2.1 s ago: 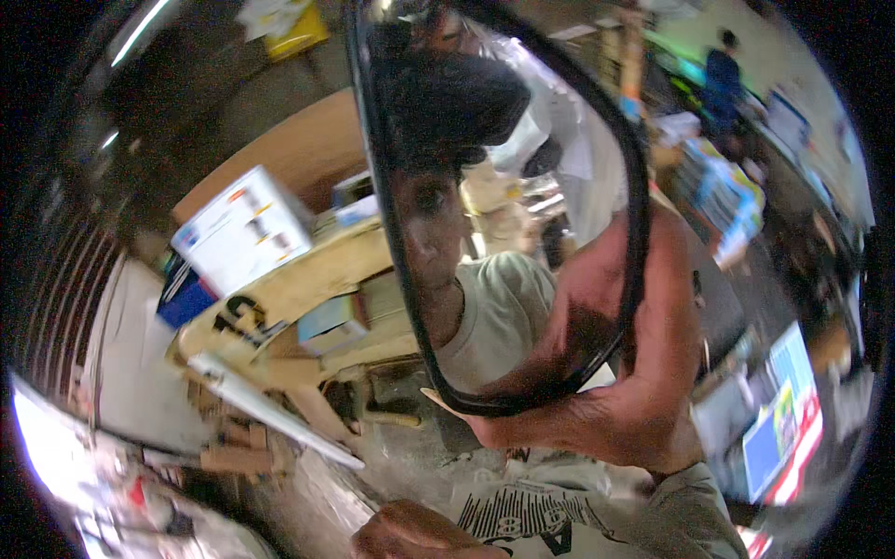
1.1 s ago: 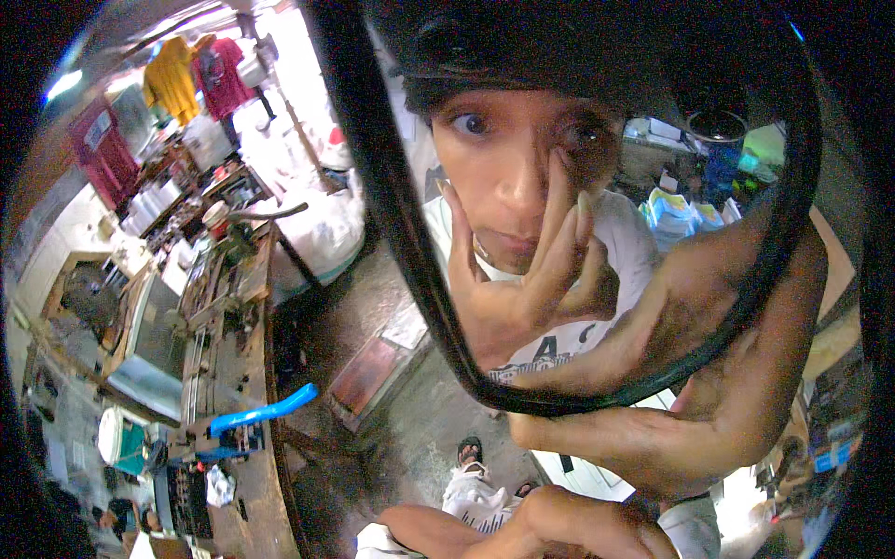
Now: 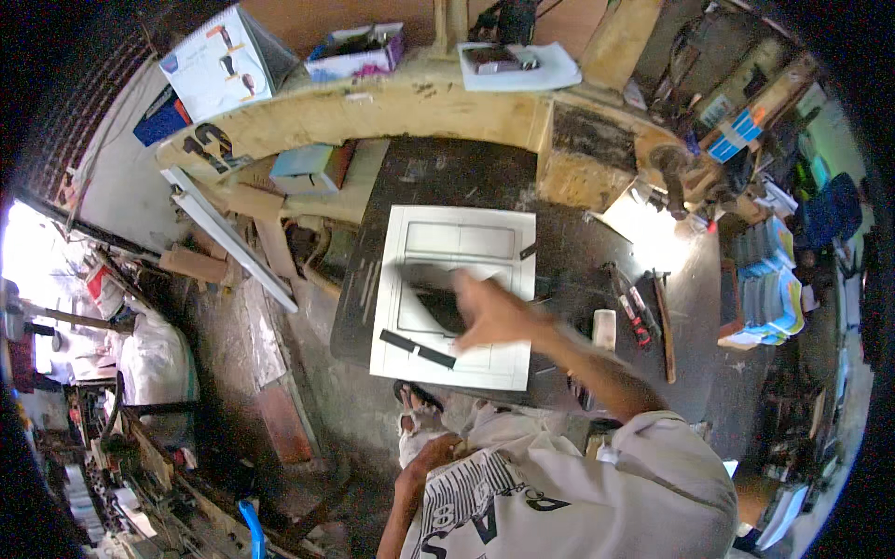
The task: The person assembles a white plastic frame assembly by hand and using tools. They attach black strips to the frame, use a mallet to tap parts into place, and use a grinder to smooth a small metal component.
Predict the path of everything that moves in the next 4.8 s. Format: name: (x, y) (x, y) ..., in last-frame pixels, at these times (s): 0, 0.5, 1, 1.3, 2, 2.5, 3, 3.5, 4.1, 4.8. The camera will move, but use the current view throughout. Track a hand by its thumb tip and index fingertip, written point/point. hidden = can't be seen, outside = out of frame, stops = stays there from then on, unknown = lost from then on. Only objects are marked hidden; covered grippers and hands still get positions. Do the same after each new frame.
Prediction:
black-framed side mirror: (436, 296) (586, 242) (601, 236) stops
short black metal strip: (417, 349) (410, 344) (427, 337) (442, 346) (445, 348) (469, 334) (469, 332) (494, 343) (474, 332) (486, 334)
mallet block wrapped in black tape: (601, 342) (601, 342) (601, 342) (601, 342) (601, 342) (601, 342) (601, 342) (601, 342) (601, 342) (610, 361)
left hand: (449, 466)/(447, 463) (389, 356)/(374, 343) (398, 367)/(393, 369) (429, 408)/(429, 375) (436, 414)/(433, 379) (430, 413)/(416, 376) (420, 411)/(411, 373) (416, 370)/(421, 364) (414, 357)/(425, 353) (421, 346)/(432, 344)
right hand: (454, 346)/(461, 298) (573, 257)/(591, 236) (475, 387)/(481, 389) (498, 373)/(503, 377) (498, 367)/(504, 372) (497, 374)/(506, 373) (492, 372)/(500, 372) (494, 378)/(493, 371) (514, 397)/(525, 364) (597, 383)/(629, 370)

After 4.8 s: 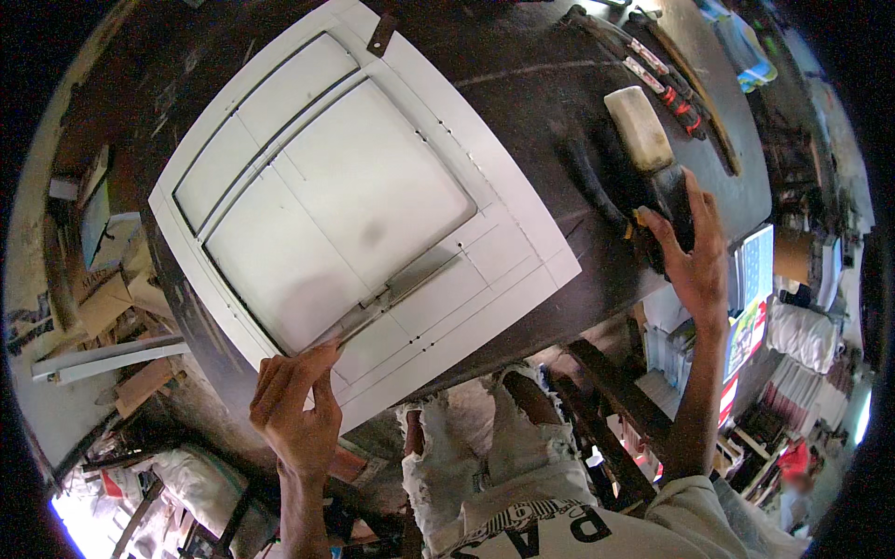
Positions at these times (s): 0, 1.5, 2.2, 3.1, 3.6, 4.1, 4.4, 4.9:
white die board with metal rules: (343, 217) (343, 217) (343, 217) (331, 246) (322, 262) (330, 256) stops
short black metal strip: (392, 300) (361, 329) (386, 236) stops
mallet block wrapped in black tape: (657, 168) (450, 318) (448, 351) (674, 291) (329, 371) (349, 117) (238, 126) (282, 242)
left hand: (321, 361)/(332, 348) (338, 369)/(342, 343) (342, 405)/(274, 401) (450, 410)/(389, 358) (438, 387)/(382, 353) (444, 388)/(393, 350) (448, 392)/(395, 347) (439, 387)/(391, 343)
right hand: (650, 214)/(684, 169) (475, 390)/(476, 310) (432, 414)/(424, 354) (655, 306)/(708, 197) (311, 440)/(301, 257) (359, 4)/outside (190, 33)/outside (258, 132)/(297, 51)

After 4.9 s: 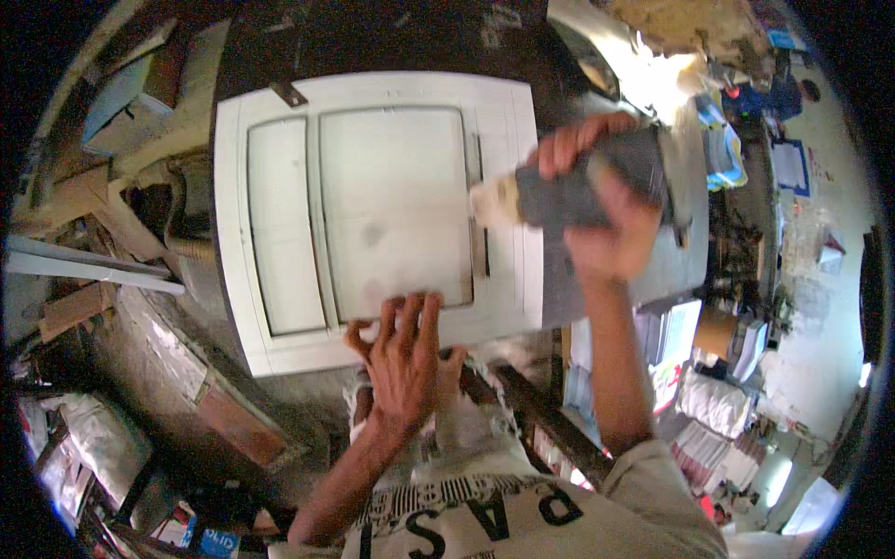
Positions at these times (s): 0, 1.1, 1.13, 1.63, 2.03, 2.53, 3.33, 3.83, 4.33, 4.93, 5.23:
white die board with metal rules: (380, 217) (378, 217) (380, 216) (397, 212) (386, 213) (374, 215) (369, 222) (379, 258) (375, 254) (354, 225) (355, 223)
mallet block wrapped in black tape: (573, 189) (581, 123) (579, 117) (638, 231) (657, 174) (642, 174) stops
left hand: (456, 346)/(436, 298) (458, 353)/(436, 305) (456, 354)/(435, 307) (460, 351)/(434, 312) (433, 366)/(413, 327) (439, 362)/(412, 326) (424, 374)/(393, 334) (429, 415)/(323, 409) (434, 404)/(394, 398) (414, 379)/(400, 372) (432, 370)/(436, 381)
right hand: (655, 179)/(639, 149) (630, 158)/(619, 107) (625, 156)/(616, 107) (612, 258)/(613, 196) (633, 173)/(650, 158) (520, 223)/(507, 209) (551, 340)/(547, 329) (678, 170)/(684, 157) (686, 178)/(690, 166) (619, 206)/(622, 197) (507, 283)/(494, 246)

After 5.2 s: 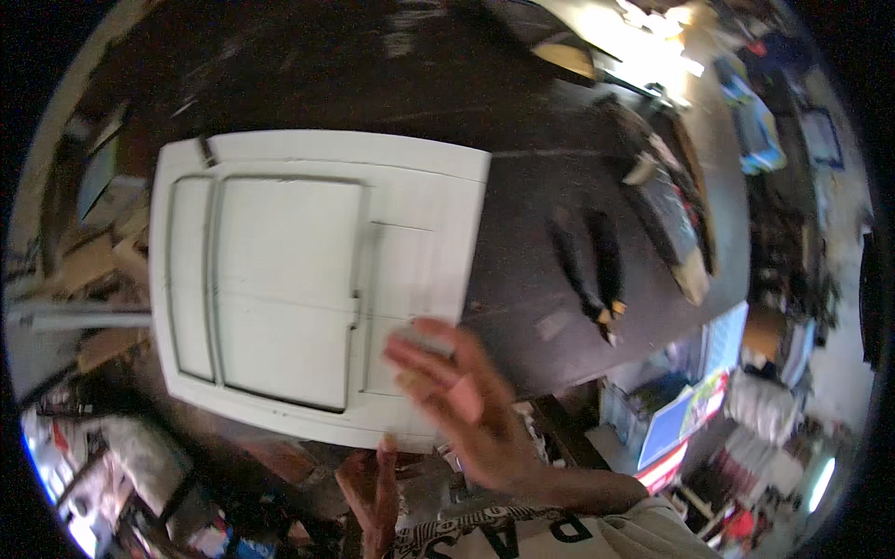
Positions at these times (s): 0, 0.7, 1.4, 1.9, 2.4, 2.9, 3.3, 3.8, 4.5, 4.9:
white die board with metal rules: (308, 286) (312, 273) (300, 273) (277, 261) stops
black and yellow cutting pliers: (590, 273) (643, 267) (364, 202) (362, 187) hidden hidden hidden hidden hidden hidden
left hand: (392, 439)/(402, 446) (412, 447)/(395, 437) (382, 431)/(339, 386) (380, 434)/(303, 394) (343, 387)/(210, 359) (228, 558)/outside (303, 540)/(313, 541) outside outside outside
right hand: (426, 384)/(427, 326) (643, 242)/(653, 214) (378, 82)/(316, 60) (427, 109)/(360, 79) (342, 408)/(239, 243) unknown

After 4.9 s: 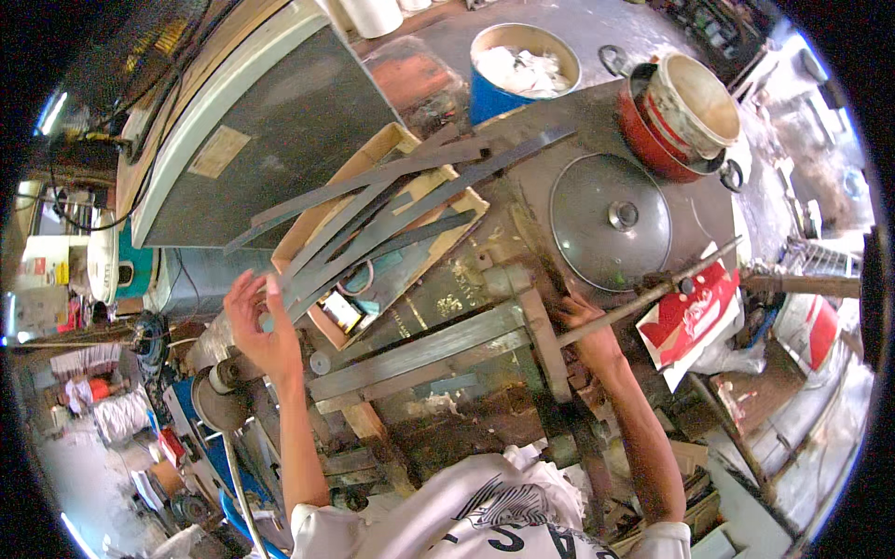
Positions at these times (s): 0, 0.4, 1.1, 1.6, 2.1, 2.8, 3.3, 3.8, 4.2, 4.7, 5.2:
long black metal strip: (538, 252) (588, 314) (710, 540) (492, 390) (402, 358) (472, 324) (450, 314) outside outside outside outside
dark metal shear lever: (594, 468) (594, 468) (594, 468) (594, 468) (620, 448) (599, 465) (560, 449) hidden hidden hidden hidden
left hand: (278, 284)/(258, 272) (331, 294)/(312, 276) (694, 520)/(700, 506) (521, 394)/(514, 382) (410, 347)/(410, 332) (458, 330)/(483, 316) (436, 328)/(432, 316) outside outside outside outside
right hand: (568, 329)/(557, 311) (592, 369)/(595, 345) outside (681, 454)/(688, 436) (611, 507)/(613, 510) (605, 539)/(624, 527) (572, 497)/(586, 492) outside outside outside outside

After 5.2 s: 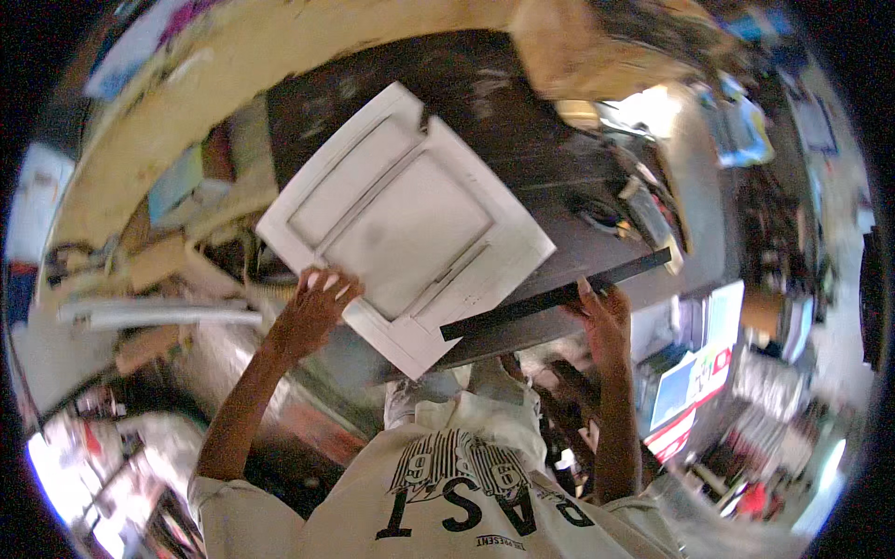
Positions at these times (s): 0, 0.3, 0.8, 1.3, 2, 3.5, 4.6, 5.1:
long black metal strip: (559, 295) (529, 268) (510, 266) (509, 270) (507, 265) (512, 263) (436, 403) (220, 535)
small dark metal blade: (425, 119) (425, 119) (425, 119) (425, 119) (426, 113) (504, 260) hidden hidden
left hand: (342, 320)/(359, 285) (485, 373)/(458, 335) (504, 336)/(463, 314) (506, 336)/(468, 312) (502, 326)/(474, 305) (516, 317)/(498, 288) (399, 470)/(329, 443) (277, 558)/(279, 557)
right hand: (590, 289)/(592, 282) (552, 253)/(559, 255) (543, 233)/(566, 226) (547, 229)/(560, 240) (427, 123)/(439, 99) (522, 275)/(509, 255) (509, 293)/(519, 300) (147, 496)/(146, 492)

